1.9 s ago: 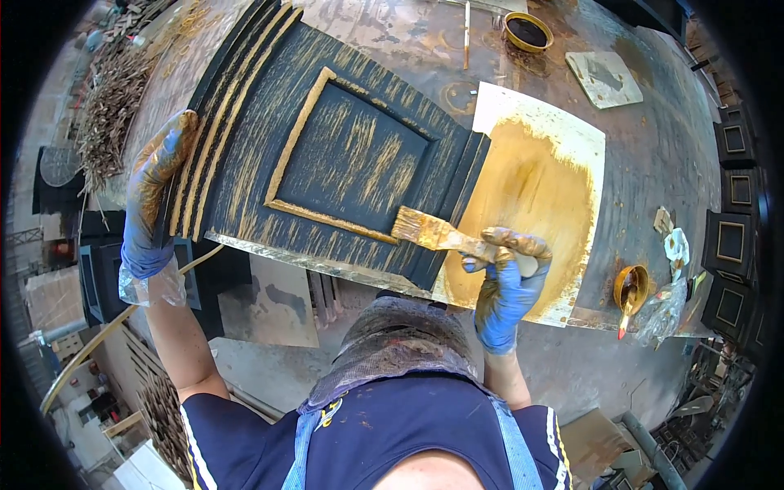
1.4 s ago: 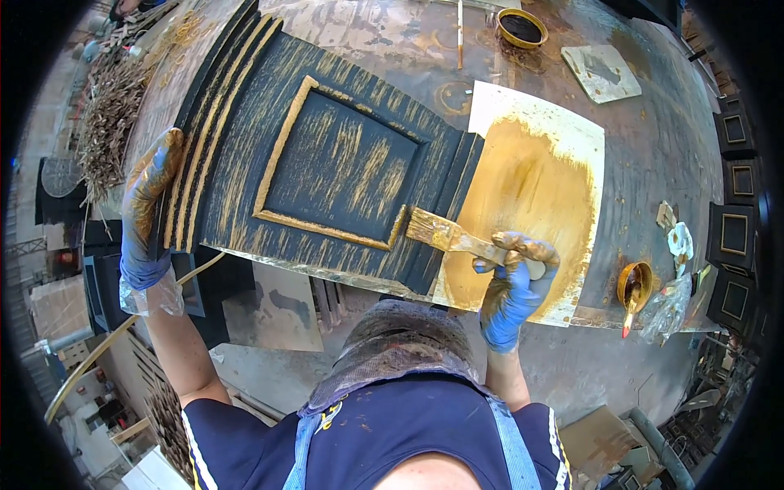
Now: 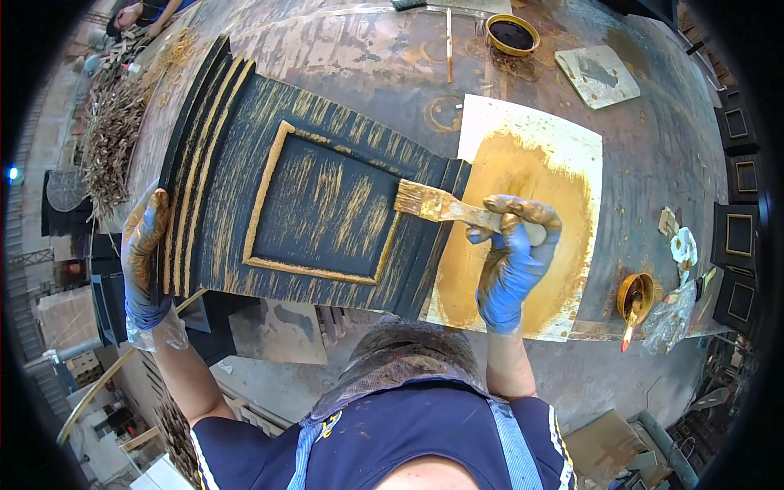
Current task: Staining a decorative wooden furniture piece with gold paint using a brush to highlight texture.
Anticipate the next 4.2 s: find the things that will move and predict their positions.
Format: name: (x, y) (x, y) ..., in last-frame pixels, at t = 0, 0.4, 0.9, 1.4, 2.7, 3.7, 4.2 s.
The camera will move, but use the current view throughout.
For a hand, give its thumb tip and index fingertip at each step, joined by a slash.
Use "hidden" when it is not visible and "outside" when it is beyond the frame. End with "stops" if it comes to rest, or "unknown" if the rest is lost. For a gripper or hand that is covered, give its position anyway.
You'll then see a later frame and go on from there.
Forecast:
black wooden planter box with gold trim: (306, 196) (303, 195) (303, 196) (302, 197) (289, 192) (291, 191) (299, 194)
wide wooden-handled paintbrush: (463, 212) (468, 197) (450, 138) (421, 129) (340, 88) (365, 66) (381, 103)
left hand: (147, 209)/(162, 184) (149, 205)/(159, 186) (155, 205)/(169, 184) (156, 210)/(169, 190) (171, 206)/(182, 184) stops
right hand: (517, 216)/(536, 210) (518, 193)/(533, 181) (498, 101)/(491, 90) (472, 81)/(461, 66) (387, 27)/(377, 18) (414, 11)/(413, 2) (444, 60)/(446, 35)

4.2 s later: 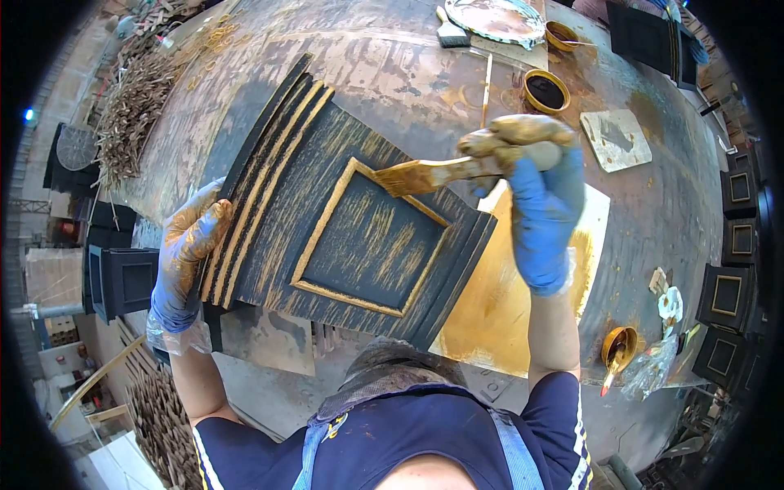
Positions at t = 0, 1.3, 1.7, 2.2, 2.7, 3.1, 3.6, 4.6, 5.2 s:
black wooden planter box with gold trim: (345, 223) (353, 226) (371, 235) (373, 242) (361, 235) (353, 231) (343, 234) (335, 226) (332, 232)
wide wooden-handled paintbrush: (456, 170) (497, 238) (521, 277) (510, 287) (496, 315) (478, 326) (460, 346) (356, 332) (340, 324)
left hand: (215, 209)/(224, 184) (206, 208)/(216, 177) (239, 225)/(244, 188) (244, 227)/(249, 188) (222, 224)/(232, 183) (210, 221)/(227, 182) (194, 226)/(220, 183) (197, 203)/(219, 173) (208, 209)/(232, 176)
right hand: (517, 147)/(522, 124) (545, 235)/(558, 222) (557, 281)/(574, 267) (538, 294)/(564, 285) (518, 315)/(547, 307) (491, 335)/(529, 325) (479, 346)/(495, 346) (369, 399)/(364, 390) (357, 391)/(351, 379)

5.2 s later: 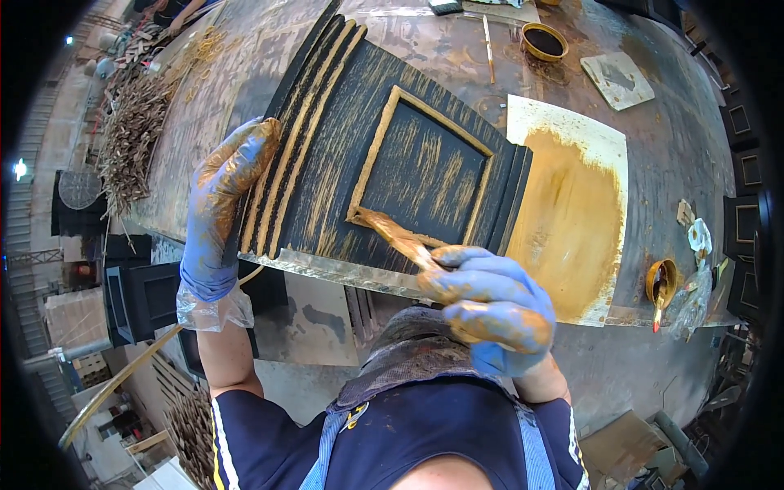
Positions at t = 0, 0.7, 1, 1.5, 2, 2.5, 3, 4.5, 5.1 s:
black wooden planter box with gold trim: (386, 162) (389, 166) (390, 163) (381, 161) (365, 166) (371, 170) (344, 163) (441, 169) (534, 227)
wide wooden-handled paintbrush: (414, 251) (485, 156) (481, 128) (487, 156) (462, 201) (478, 226) (481, 248) (661, 321) (672, 293)
left hand: (247, 148)/(267, 122) (272, 139)/(288, 122) (274, 142)/(283, 124) (288, 137)/(302, 120) (294, 131)/(318, 121) (241, 141)/(262, 122) (207, 156)/(220, 136) (432, 37)/(438, 28) (523, 231)/(502, 163)
right hand: (441, 334)/(439, 311) (543, 163)/(560, 150) (537, 129)/(550, 122) (535, 165)/(571, 149) (522, 202)/(551, 185) (564, 234)/(568, 218) (540, 240)/(543, 227) (677, 353)/(679, 337) (680, 291)/(679, 288)

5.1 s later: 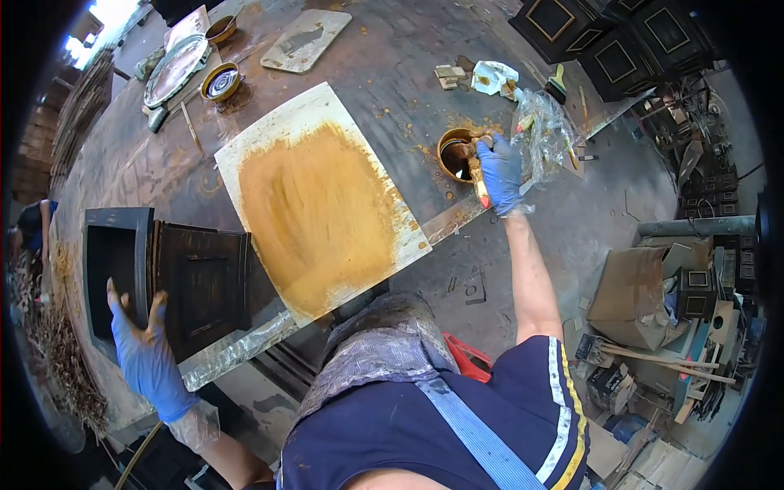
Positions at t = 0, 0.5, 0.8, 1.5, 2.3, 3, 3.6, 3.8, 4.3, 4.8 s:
black wooden planter box with gold trim: (172, 282) (149, 292) (145, 296) (125, 288) (129, 286) (110, 292) (128, 279) (128, 279) (106, 295) (100, 295)
wide wooden-handled paintbrush: (475, 152) (471, 150) (468, 150) (465, 143) (467, 164) (481, 155) (466, 171) (450, 179) (139, 259) (120, 250)
left hand: (151, 299)/(112, 283) (73, 306)/(66, 293) (68, 308)/(66, 299) (66, 315)/(60, 311) (59, 317)/(56, 308) (39, 315)/(61, 295) (52, 321)/(56, 306) (52, 323)/(54, 309) (63, 308)/(65, 298) (67, 312)/(67, 301)
right hand: (481, 142)/(481, 140) (478, 139)/(479, 140) (477, 142)/(477, 143) (474, 150)/(477, 136) (476, 180)/(472, 174) (501, 159)/(496, 155) (471, 178)/(470, 171) (461, 197)/(453, 188) (164, 246)/(154, 237) (136, 247)/(131, 234)

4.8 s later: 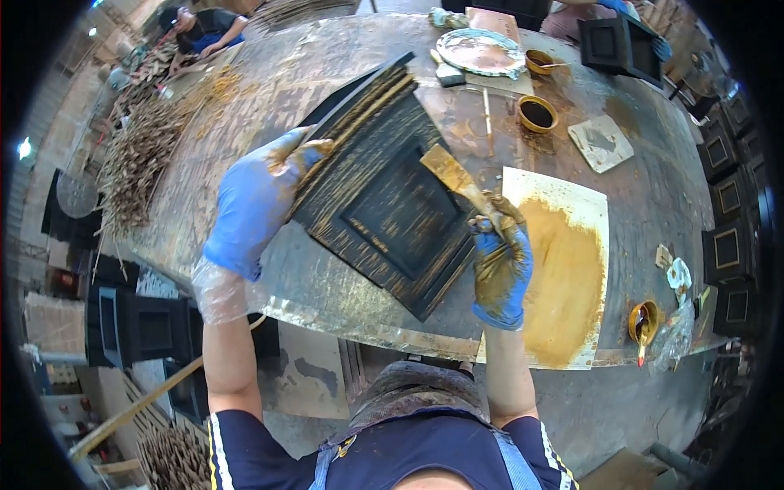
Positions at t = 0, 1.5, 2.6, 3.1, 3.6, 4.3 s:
black wooden planter box with gold trim: (392, 196) (386, 193) (378, 184) (370, 182) (354, 187) (350, 184)
wide wooden-handled paintbrush: (468, 190) (432, 193) (395, 224) (386, 228) (395, 204) (375, 183)
left hand: (311, 155)/(306, 139) (296, 160)/(295, 138) (297, 146)/(300, 132) (298, 141)/(301, 125) (281, 139)/(283, 127) (283, 133)/(289, 126)
right hand: (510, 219)/(503, 197) (478, 226)/(473, 207) (441, 248)/(436, 232) (439, 256)/(431, 237) (449, 183)/(440, 167) (414, 139)/(408, 134)

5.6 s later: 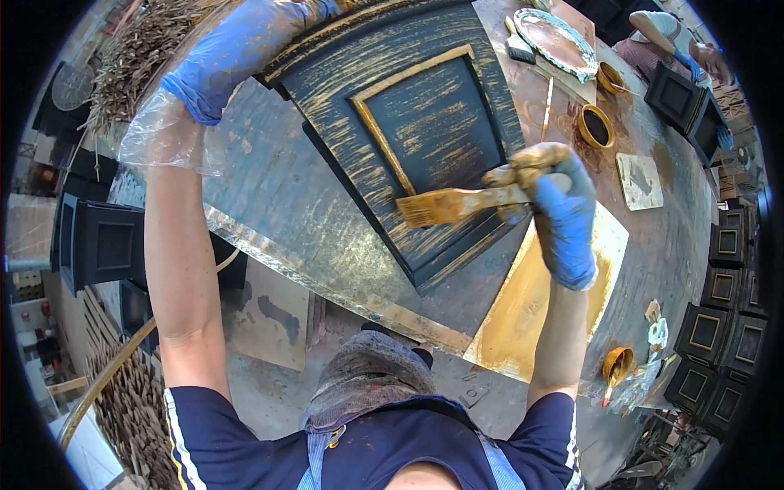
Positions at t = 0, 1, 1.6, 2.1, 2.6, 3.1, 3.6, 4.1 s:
black wooden planter box with gold trim: (404, 122) (430, 138) (432, 134) (431, 134) (424, 129) (428, 127) (456, 152) (466, 154)
wide wooden-handled paintbrush: (475, 201) (544, 234) (516, 229) (500, 244) (483, 252) (476, 273) (541, 262) (548, 251)
left hand: outside/(333, 16) (337, 32)/(339, 13) (317, 15)/(329, 15) (326, 10)/(336, 5) (322, 8)/(336, 8) (322, 10)/(334, 7) (347, 29)/(358, 21) (363, 36)/(368, 25)
right hand: (532, 169)/(525, 157) (594, 251)/(592, 240) (554, 260)/(556, 249) (541, 268)/(544, 258) (526, 284)/(531, 272) (515, 292)/(520, 281) (566, 288)/(583, 281) (571, 273)/(584, 274)

